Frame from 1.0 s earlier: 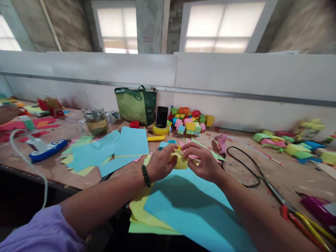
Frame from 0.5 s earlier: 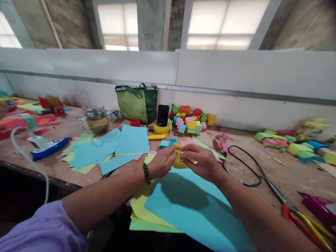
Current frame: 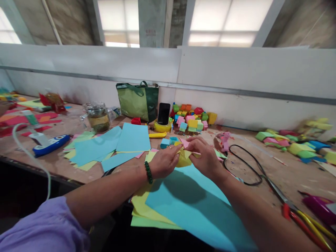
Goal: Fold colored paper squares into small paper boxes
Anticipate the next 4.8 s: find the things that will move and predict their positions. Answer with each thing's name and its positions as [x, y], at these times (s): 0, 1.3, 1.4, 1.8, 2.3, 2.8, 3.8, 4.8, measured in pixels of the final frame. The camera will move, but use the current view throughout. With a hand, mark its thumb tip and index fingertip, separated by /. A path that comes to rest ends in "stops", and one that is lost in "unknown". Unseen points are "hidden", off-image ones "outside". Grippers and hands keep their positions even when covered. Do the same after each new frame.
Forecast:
left hand: [179, 154]/[183, 146] [176, 156]/[178, 157] [177, 158]/[179, 158] [177, 162]/[178, 165] [179, 164]/[180, 167] [178, 163]/[181, 166] [176, 157]/[179, 159] [176, 155]/[179, 159]
right hand: [194, 154]/[189, 152] [184, 158]/[180, 143] [185, 156]/[181, 143] [181, 159]/[180, 149] [179, 157]/[178, 148] [181, 162]/[179, 153] [184, 157]/[184, 154] [183, 158]/[181, 155]

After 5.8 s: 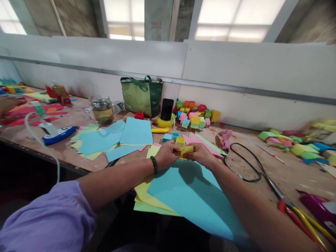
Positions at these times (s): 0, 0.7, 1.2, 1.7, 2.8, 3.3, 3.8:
right hand: [185, 156]/[186, 153] [183, 158]/[181, 153] [185, 157]/[183, 148] [187, 158]/[186, 161] [187, 149]/[188, 145] [183, 157]/[183, 157] [186, 153]/[184, 152]

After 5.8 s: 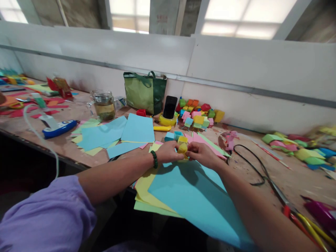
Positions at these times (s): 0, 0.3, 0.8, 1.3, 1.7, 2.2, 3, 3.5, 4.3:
left hand: [183, 157]/[182, 157] [183, 152]/[182, 155] [181, 154]/[187, 141] [181, 155]/[182, 156] [179, 155]/[181, 157] [179, 151]/[181, 153] [182, 146]/[187, 137] [177, 135]/[180, 122] [181, 147]/[184, 148]
right hand: [185, 153]/[187, 153] [185, 152]/[185, 153] [187, 156]/[186, 158] [186, 155]/[186, 157] [183, 155]/[184, 158] [189, 141]/[187, 146] [188, 149]/[187, 144] [199, 141]/[197, 140] [185, 147]/[185, 150]

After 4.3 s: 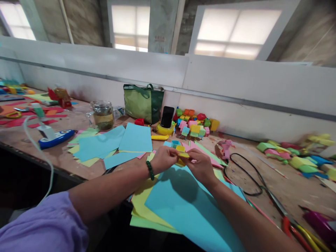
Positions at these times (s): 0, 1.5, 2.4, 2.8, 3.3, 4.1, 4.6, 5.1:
left hand: [178, 157]/[181, 157] [179, 144]/[189, 155] [189, 156]/[192, 152] [187, 157]/[190, 151] [185, 155]/[189, 151] [178, 142]/[186, 157] [184, 150]/[185, 156] [182, 148]/[184, 154]

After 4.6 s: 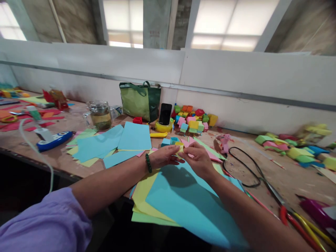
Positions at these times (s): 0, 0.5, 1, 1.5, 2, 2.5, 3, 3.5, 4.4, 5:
left hand: [182, 146]/[184, 152] [180, 144]/[183, 150] [181, 144]/[182, 151] [181, 145]/[183, 151] [178, 142]/[182, 147] [181, 144]/[183, 150] [181, 144]/[184, 149] [178, 143]/[182, 155] [181, 145]/[183, 150] [181, 156]/[183, 154]
right hand: [179, 152]/[182, 159] [178, 154]/[182, 156] [179, 153]/[181, 159] [179, 153]/[181, 159] [178, 153]/[183, 152] [179, 153]/[181, 158] [181, 156]/[186, 162] [188, 152]/[185, 157] [181, 153]/[182, 158] [178, 160]/[180, 163]

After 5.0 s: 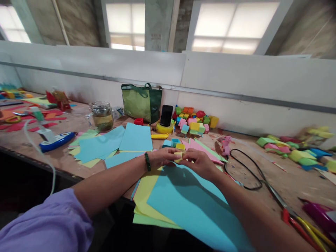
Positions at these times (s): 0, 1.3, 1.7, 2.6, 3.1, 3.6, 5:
left hand: [183, 157]/[185, 156] [164, 142]/[166, 133] [159, 136]/[161, 130] [164, 145]/[166, 143] [165, 133]/[172, 146] [168, 135]/[173, 151] [168, 146]/[174, 139]
right hand: [180, 162]/[182, 165] [198, 153]/[198, 151] [204, 147]/[204, 149] [188, 142]/[186, 142] [176, 147]/[176, 151] [173, 154]/[173, 156] [174, 151]/[173, 153]

